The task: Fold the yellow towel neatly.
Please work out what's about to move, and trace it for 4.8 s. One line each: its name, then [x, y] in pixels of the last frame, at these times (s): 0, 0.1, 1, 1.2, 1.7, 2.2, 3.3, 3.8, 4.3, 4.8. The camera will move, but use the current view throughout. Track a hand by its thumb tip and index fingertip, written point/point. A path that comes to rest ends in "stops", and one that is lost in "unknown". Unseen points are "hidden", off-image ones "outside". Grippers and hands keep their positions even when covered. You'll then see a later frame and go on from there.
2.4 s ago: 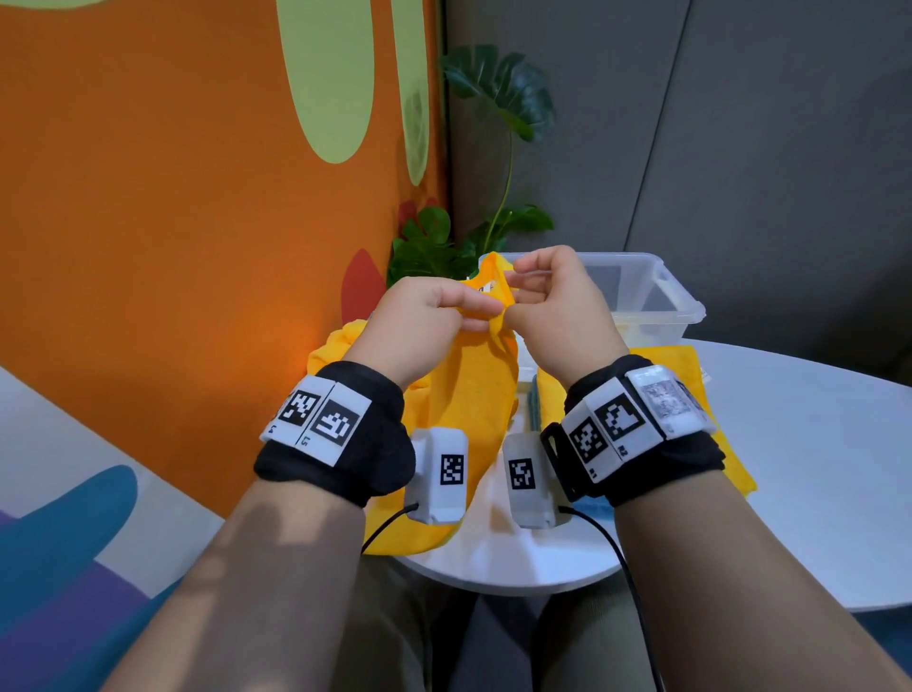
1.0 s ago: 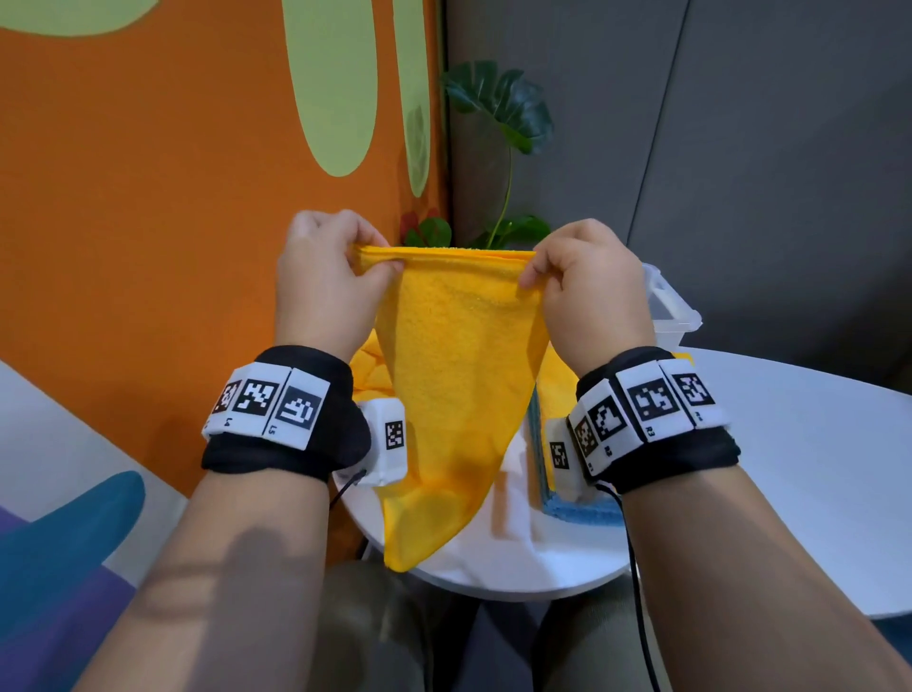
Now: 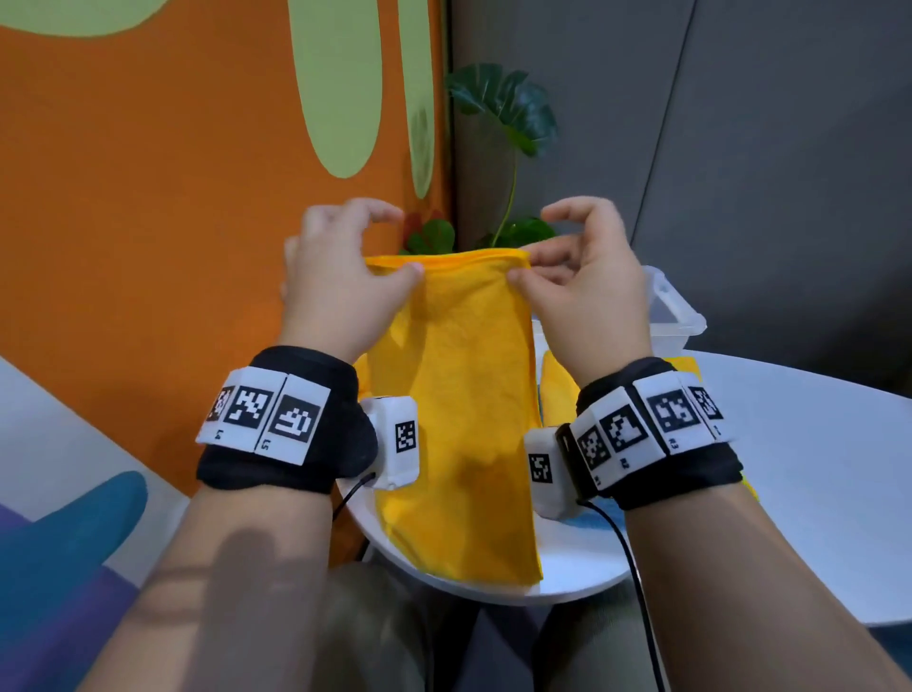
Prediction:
yellow towel: [459, 407] [464, 419] [441, 371] [428, 351] [408, 332] [417, 339] [399, 348] [400, 338] [428, 336] [432, 341]
left hand: [417, 261]/[406, 212] [459, 281]/[463, 235] [400, 198]/[423, 194] [367, 179]/[388, 168] [229, 210]/[240, 195] [204, 247]/[213, 232] [189, 218]/[194, 206] [185, 225]/[190, 213] [195, 250]/[198, 238] [212, 264]/[213, 257]
right hand: [513, 266]/[543, 216] [492, 281]/[514, 235] [469, 331]/[476, 309] [460, 362]/[467, 361] [566, 311]/[563, 313] [600, 285]/[590, 279] [582, 316]/[559, 310] [604, 304]/[600, 290] [649, 273]/[638, 266] [644, 272]/[636, 270]

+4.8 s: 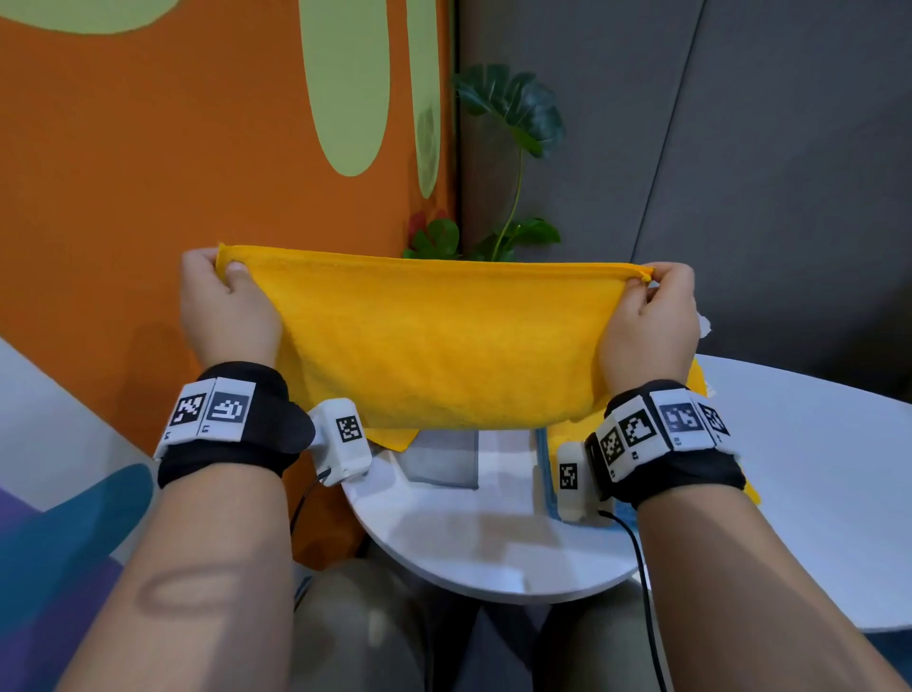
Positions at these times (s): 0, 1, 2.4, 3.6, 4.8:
yellow towel: [437, 340] [474, 397] [430, 364] [476, 380] [458, 371]
left hand: [222, 260]/[222, 253] [472, 299]/[457, 333] [352, 284]/[348, 296] [409, 375]/[405, 366] [389, 300]/[386, 278]
right hand: [650, 274]/[642, 272] [485, 305]/[471, 316] [492, 342]/[503, 322] [511, 315]/[496, 301] [534, 334]/[553, 347]

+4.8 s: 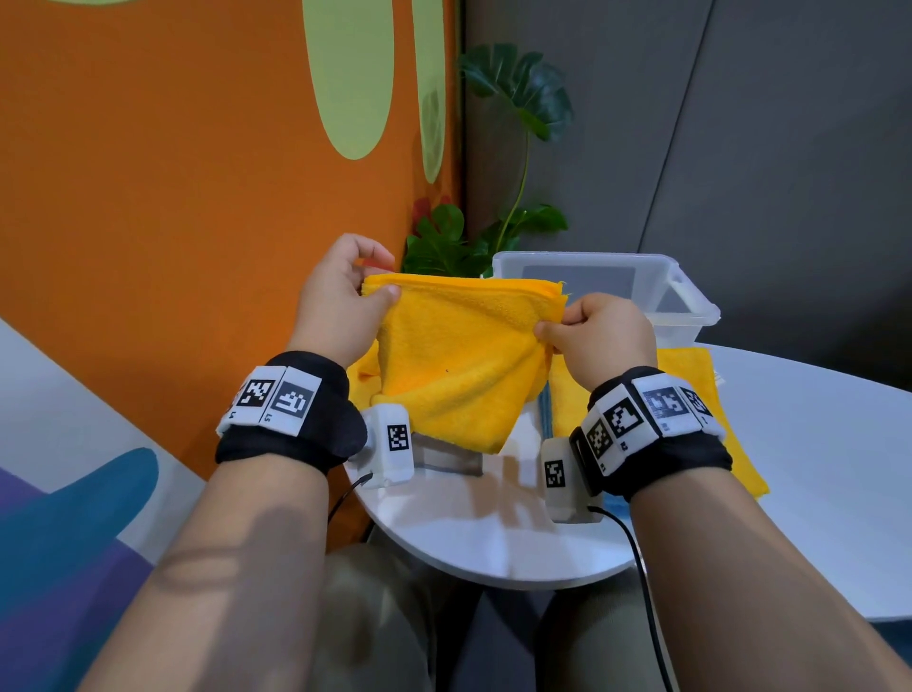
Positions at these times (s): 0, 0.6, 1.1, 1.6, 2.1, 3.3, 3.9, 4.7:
yellow towel: [463, 357] [464, 380] [503, 335] [485, 353] [456, 359] [479, 322] [479, 340] [605, 388]
left hand: [394, 284]/[390, 261] [467, 316]/[470, 284] [419, 379]/[422, 369] [480, 310]/[474, 287] [438, 295]/[439, 306] [412, 257]/[426, 253] [412, 277]/[418, 289] [567, 348]/[547, 341]
right hand: [541, 320]/[560, 333] [470, 327]/[480, 284] [553, 251]/[545, 262] [509, 270]/[500, 273] [527, 339]/[540, 356] [582, 269]/[578, 284] [541, 312]/[541, 320] [685, 338]/[702, 333]

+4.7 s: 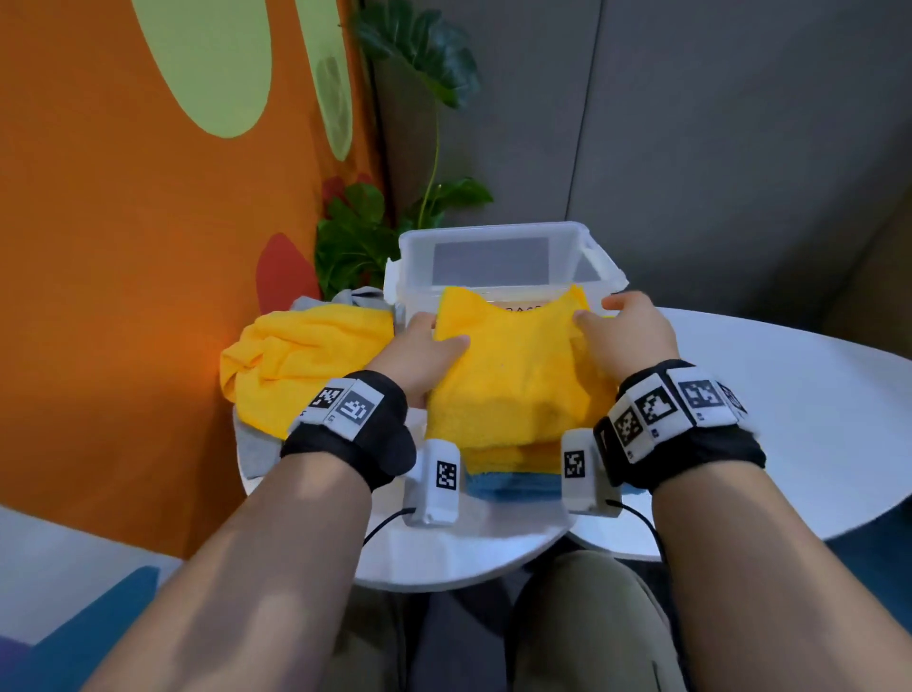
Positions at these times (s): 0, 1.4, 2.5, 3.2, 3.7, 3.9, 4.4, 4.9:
yellow towel: [516, 368] [559, 392] [535, 384] stops
yellow towel: [302, 360] [302, 360] [300, 360] [286, 318] [253, 362] [231, 342] [235, 358] [295, 393]
left hand: [467, 332]/[451, 325] [491, 354]/[473, 314] [332, 426]/[308, 396] [271, 325]/[273, 329] [160, 202]/[173, 211] [60, 167]/[89, 172] outside [228, 246]/[238, 254]
right hand: [584, 310]/[603, 302] [627, 350]/[630, 330] [431, 354]/[441, 336] [304, 367]/[315, 305] [347, 311]/[339, 319] [385, 319]/[382, 328] [415, 283]/[427, 284] [418, 277]/[427, 241]

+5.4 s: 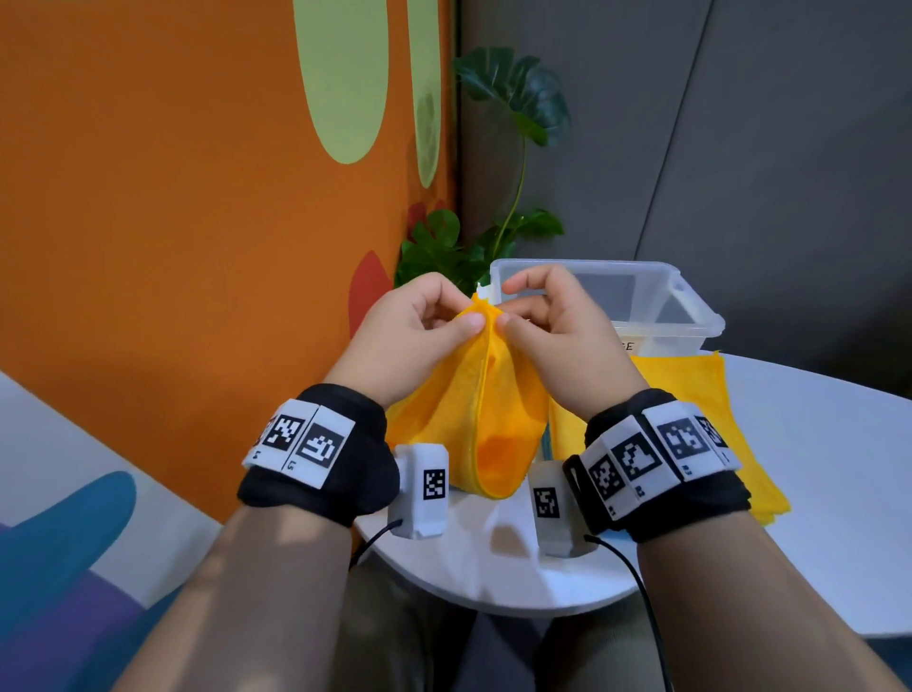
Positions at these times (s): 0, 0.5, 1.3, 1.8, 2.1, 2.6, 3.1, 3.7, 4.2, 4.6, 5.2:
yellow towel: [477, 402] [450, 375] [465, 332] [475, 427] [475, 435] [493, 429] [470, 398] [434, 338] [403, 356] [431, 395] [421, 368]
left hand: [489, 313]/[478, 319] [420, 276]/[429, 261] [363, 228]/[361, 217] [436, 296]/[432, 274] [452, 299]/[465, 288] [442, 249]/[454, 244] [391, 227]/[397, 225] [344, 196]/[353, 180] [252, 198]/[260, 183] [386, 239]/[407, 227] [373, 196]/[395, 180]
right hand: [499, 314]/[503, 289] [509, 352]/[495, 330] [579, 211]/[570, 205] [470, 319]/[480, 292] [455, 342]/[466, 323] [507, 311]/[497, 285] [476, 316]/[458, 310] [522, 358]/[529, 375] [547, 372]/[540, 368] [440, 339]/[441, 305] [482, 362]/[505, 388]

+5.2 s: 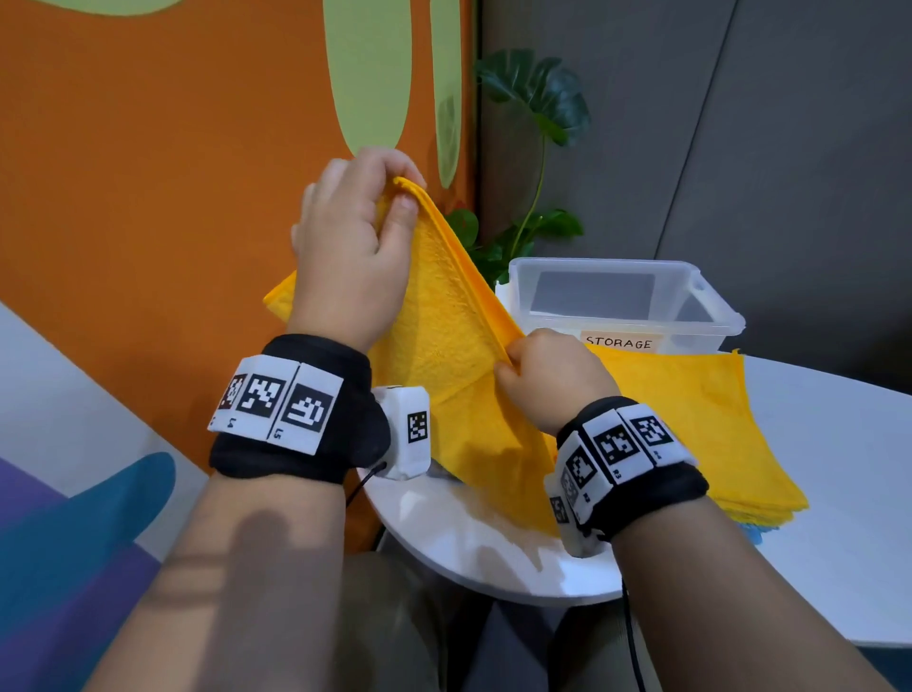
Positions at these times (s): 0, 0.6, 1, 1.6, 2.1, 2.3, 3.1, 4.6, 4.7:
yellow towel: [445, 357] [415, 368] [399, 360] [370, 377] [425, 373] [432, 370] [423, 351] [386, 341] [385, 346]
left hand: [402, 195]/[422, 180] [230, 226]/[235, 211] [191, 242]/[192, 233] [273, 229]/[285, 212] [446, 261]/[464, 252] [456, 261]/[458, 238] [411, 209]/[422, 194] [186, 197]/[180, 177] [181, 200]/[175, 180]
right hand: [501, 356]/[523, 381] [546, 363]/[557, 378] [556, 346]/[568, 367] [506, 383]/[518, 360] [449, 313]/[456, 298] [465, 304]/[478, 296] [446, 358]/[486, 381] [570, 323]/[585, 332] [569, 327]/[588, 336]

